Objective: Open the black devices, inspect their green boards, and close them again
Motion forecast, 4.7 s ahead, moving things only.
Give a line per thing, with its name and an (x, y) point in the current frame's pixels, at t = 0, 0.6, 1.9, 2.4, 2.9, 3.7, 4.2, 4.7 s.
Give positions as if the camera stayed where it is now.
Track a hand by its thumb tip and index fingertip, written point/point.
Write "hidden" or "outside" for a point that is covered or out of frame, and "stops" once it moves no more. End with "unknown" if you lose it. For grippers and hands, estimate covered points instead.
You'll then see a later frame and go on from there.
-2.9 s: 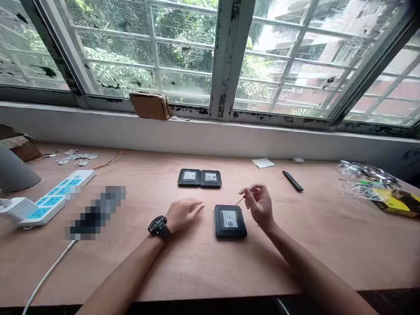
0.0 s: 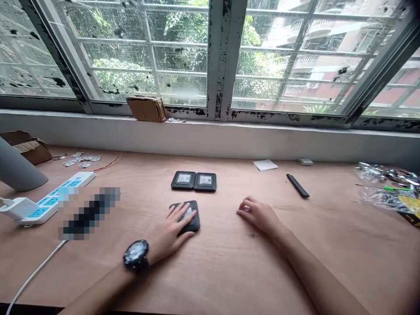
black device with white label: (186, 216) (158, 183) (189, 180) stops
black device with white label: (205, 181) (205, 181) (214, 235) (222, 236) (223, 230) stops
small red-handled screwdriver: (247, 208) (255, 209) (244, 208) (248, 198) (239, 209) (236, 209) (215, 209) (218, 205)
left hand: (192, 233)/(198, 213) (164, 193)/(165, 179) (204, 243)/(205, 213) (206, 240)/(209, 205) (219, 258)/(221, 217) (215, 260)/(218, 215) (200, 241)/(202, 211) (201, 244)/(204, 211)
right hand: (240, 211)/(242, 211) (206, 192)/(202, 182) (242, 213)/(241, 211) (244, 200)/(244, 199) (244, 206)/(242, 203) (239, 201)/(234, 197) (217, 202)/(213, 200) (223, 198)/(220, 197)

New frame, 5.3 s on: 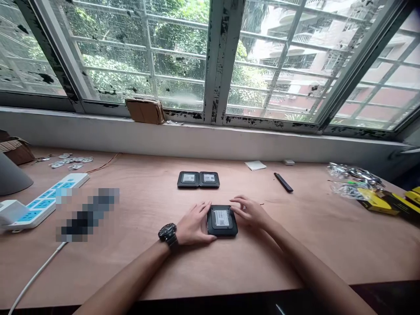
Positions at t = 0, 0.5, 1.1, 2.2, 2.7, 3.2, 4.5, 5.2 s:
black device with white label: (222, 220) (219, 220) (218, 219) (196, 217) (208, 208) (212, 209) (212, 209) (207, 217)
black device cover: hidden hidden hidden (224, 206) (227, 211) (227, 211) (235, 210) (209, 216)
left hand: (215, 241)/(213, 202) (215, 242)/(210, 201) (213, 242)/(210, 202) (194, 229)/(189, 201) (195, 224)/(192, 201) (184, 236)/(183, 209) (194, 212)/(190, 187) (187, 201)/(189, 194)
right hand: (233, 209)/(230, 204) (217, 210)/(225, 205) (212, 212)/(226, 209) (235, 204)/(233, 207) (242, 210)/(241, 216) (246, 220)/(240, 196) (226, 206)/(222, 189) (199, 231)/(197, 202)

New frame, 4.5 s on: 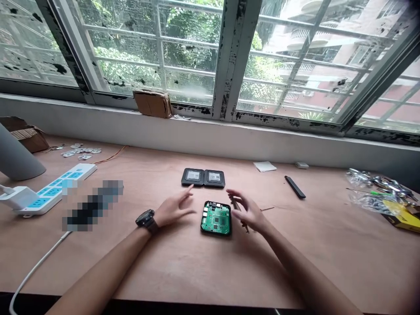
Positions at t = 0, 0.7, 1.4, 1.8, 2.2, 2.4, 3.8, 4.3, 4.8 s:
small red-handled screwdriver: (264, 209) (264, 209) (264, 209) (264, 209) (264, 209) (264, 209) (245, 198) (232, 195) (231, 197)
black device cover: (240, 214) (212, 217) hidden hidden hidden hidden hidden hidden hidden
left hand: (196, 211)/(194, 185) (190, 200)/(192, 192) (190, 200)/(192, 193) (197, 211)/(201, 202) (210, 239)/(220, 234) (210, 238)/(222, 234) (209, 231)/(211, 206) (201, 216)/(203, 202) (199, 214)/(202, 203)
right hand: (231, 210)/(227, 190) (200, 232)/(200, 202) (201, 239)/(200, 204) (228, 246)/(225, 205) (226, 244)/(220, 210) (227, 243)/(221, 210) (251, 188)/(248, 185) (235, 193)/(235, 189) (234, 193)/(235, 190)

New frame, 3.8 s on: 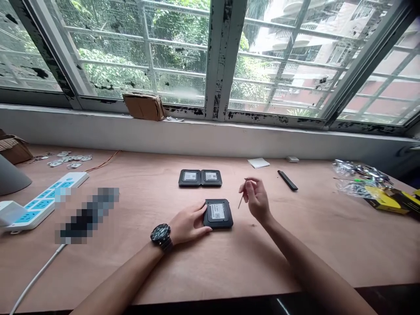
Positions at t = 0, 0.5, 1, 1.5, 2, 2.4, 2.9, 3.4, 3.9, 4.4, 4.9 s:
black device with white label: (218, 214) (218, 217) (218, 217) (218, 217) (218, 217) (218, 217) (218, 217) (213, 218) (197, 215) (163, 177) (177, 179)
small red-handled screwdriver: (243, 195) (231, 194) (230, 195) (230, 195) (219, 194) (214, 194) (249, 185) (240, 195) (239, 197) stops
left hand: (210, 230)/(211, 206) (202, 216)/(202, 202) (200, 214)/(202, 203) (198, 212)/(201, 203) (193, 208)/(196, 202) (193, 208)/(196, 204) (193, 209)/(198, 200) (190, 228)/(207, 217) (209, 229)/(215, 212) (175, 181)/(172, 171) (190, 183)/(188, 174)
right hand: (248, 185)/(245, 183) (234, 191)/(233, 188) (233, 191)/(233, 188) (228, 192)/(230, 188) (223, 188)/(221, 187) (215, 190)/(210, 188) (244, 186)/(247, 184) (236, 194)/(234, 194) (237, 195)/(234, 196) (235, 199)/(234, 201) (235, 200)/(234, 202)

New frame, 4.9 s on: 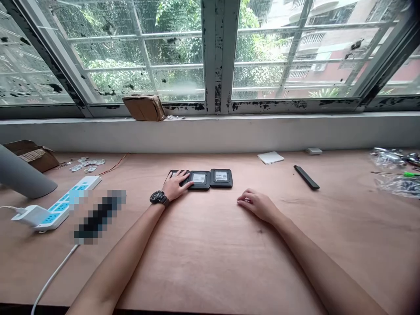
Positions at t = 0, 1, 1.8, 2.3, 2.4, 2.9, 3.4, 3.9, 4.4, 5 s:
black device with white label: (221, 178) (228, 210) (225, 223) stops
small red-handled screwdriver: (245, 200) (260, 181) (251, 187) (244, 199) (242, 201) (236, 200) (221, 200) (218, 200) (256, 201) (260, 196)
left hand: (193, 182)/(191, 173) (225, 230)/(223, 209) (212, 236)/(214, 215) (214, 242)/(217, 209) (213, 241)/(217, 208) (205, 217)/(206, 198) (194, 207)/(197, 199) (195, 207)/(197, 200) (212, 254)/(216, 204) (222, 252)/(219, 202)
right hand: (240, 201)/(239, 202) (255, 182)/(255, 181) (247, 188)/(246, 186) (249, 194)/(246, 193) (246, 196)/(243, 195) (243, 191)/(232, 186) (218, 194)/(216, 194) (218, 195)/(211, 190) (247, 203)/(244, 199) (224, 218)/(236, 210)

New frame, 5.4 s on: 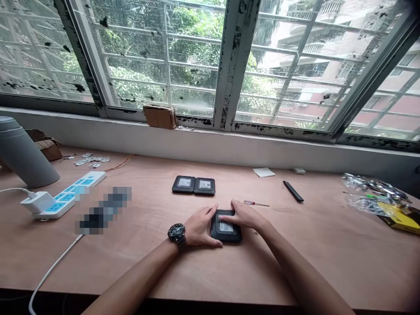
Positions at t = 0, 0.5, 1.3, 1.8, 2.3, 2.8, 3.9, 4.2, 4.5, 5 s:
black device with white label: (226, 226) (227, 228) (228, 228) (209, 227) (212, 225) (211, 225) (211, 225) (225, 228) (227, 229) (224, 232)
black device cover: hidden hidden hidden (246, 217) (244, 232) (245, 228) (250, 226) (265, 221) (262, 215) (223, 230)
left hand: (222, 250)/(221, 204) (221, 249)/(221, 203) (220, 251)/(219, 201) (200, 248)/(194, 217) (207, 239)/(204, 212) (198, 251)/(197, 219) (194, 236)/(198, 206) (211, 238)/(217, 210) (210, 216)/(214, 209) (201, 203)/(203, 202)
right hand: (221, 217)/(233, 213) (222, 220)/(233, 214) (224, 221)/(236, 217) (246, 218)/(248, 217) (261, 228)/(256, 230) (264, 226)/(257, 219) (258, 242)/(256, 205) (275, 217)/(272, 198) (270, 205)/(255, 191) (223, 253)/(208, 219)

